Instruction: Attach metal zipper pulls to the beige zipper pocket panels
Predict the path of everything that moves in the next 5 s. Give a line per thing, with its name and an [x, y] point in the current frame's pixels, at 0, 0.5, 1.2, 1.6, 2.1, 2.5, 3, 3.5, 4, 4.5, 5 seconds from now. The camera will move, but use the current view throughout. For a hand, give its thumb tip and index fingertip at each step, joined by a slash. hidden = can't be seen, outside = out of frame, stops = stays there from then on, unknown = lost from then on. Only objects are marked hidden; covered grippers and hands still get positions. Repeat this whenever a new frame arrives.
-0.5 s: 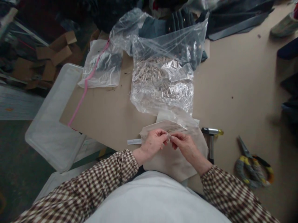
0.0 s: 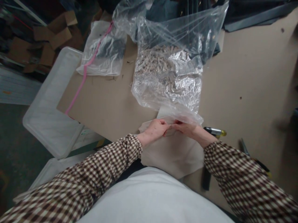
pliers with yellow-gray wrapped handles: [251, 160] [251, 160] [251, 160] [251, 160] [251, 160] [251, 160] [246, 164] [185, 162] [181, 159] [180, 158] [178, 158]
small metal zipper pull: [170, 126] [168, 128] [167, 128] [167, 129] [166, 128] [160, 118] [152, 116] stops
left hand: [169, 127]/[167, 131] [164, 129]/[164, 131] [163, 130]/[163, 133] [162, 130]/[163, 133] [164, 131]/[163, 133] [159, 120]/[156, 124] [164, 128]/[165, 129] [167, 127]/[167, 128] stops
right hand: [170, 125]/[175, 128] [173, 126]/[170, 128] [174, 127]/[171, 128] [174, 126]/[172, 127] [173, 126]/[171, 128] [226, 157]/[224, 152] [244, 167]/[251, 157] [187, 161]/[176, 160] [183, 155]/[174, 154] [183, 153]/[174, 152] [178, 157]/[171, 151]

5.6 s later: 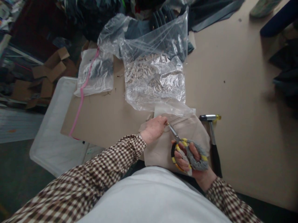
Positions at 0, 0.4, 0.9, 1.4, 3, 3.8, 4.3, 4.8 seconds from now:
left hand: [166, 124]/[165, 124] [165, 124]/[165, 125] [165, 124]/[165, 124] [165, 121]/[167, 122] [165, 119]/[167, 119] unknown
right hand: [190, 144]/[178, 145] [187, 142]/[175, 142] [187, 140]/[176, 141] [184, 140]/[175, 141] [181, 141]/[171, 140] [178, 142]/[172, 141] [180, 141]/[172, 141] [180, 139]/[172, 142]

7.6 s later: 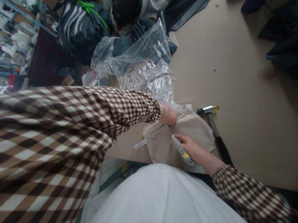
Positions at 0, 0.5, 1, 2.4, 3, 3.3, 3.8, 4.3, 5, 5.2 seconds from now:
beige zipper pocket panel: [179, 134] [179, 136] [179, 138] [178, 142] [177, 142] [178, 142] [179, 143] [180, 142] [182, 141] [182, 141]
pliers with yellow-gray wrapped handles: [179, 146] [217, 133] [258, 120] [258, 125] stops
small metal zipper pull: hidden hidden [150, 120] [161, 122] [164, 123] stops

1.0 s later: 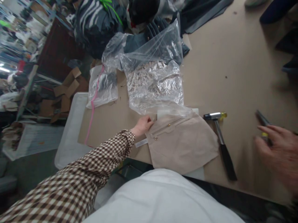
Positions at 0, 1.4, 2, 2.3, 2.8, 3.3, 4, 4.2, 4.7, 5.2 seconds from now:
small metal zipper pull: [153, 120] [166, 123] [168, 125] [169, 125] [169, 126] [168, 127] [169, 127] [168, 127] stops
left hand: [151, 123]/[150, 123] [166, 119]/[166, 126] [168, 125]/[168, 129] [168, 126]/[167, 129] [166, 128]/[166, 131] [166, 129]/[167, 132] [166, 129]/[167, 133] [166, 129]/[167, 134] [168, 128]/[168, 134] [167, 129]/[169, 133]
right hand: [256, 138]/[254, 123] [168, 122]/[166, 125] [172, 123]/[169, 125] [175, 123]/[171, 125] [174, 123]/[172, 125] [173, 125]/[171, 127] [176, 126]/[175, 129] [174, 123]/[172, 126] [171, 127]/[172, 132] [174, 126]/[175, 130]

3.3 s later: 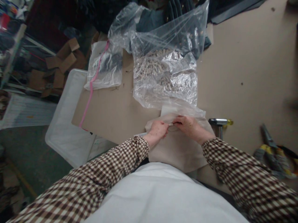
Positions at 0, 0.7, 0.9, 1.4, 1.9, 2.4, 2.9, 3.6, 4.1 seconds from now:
beige zipper pocket panel: [179, 144] [182, 143] [182, 143] [182, 143] [184, 141] [185, 141] [185, 141] [180, 141] [180, 140]
small black-handled mallet: [221, 134] [221, 134] [221, 134] [221, 134] [221, 134] [221, 134] [221, 134] [221, 134] [225, 151]

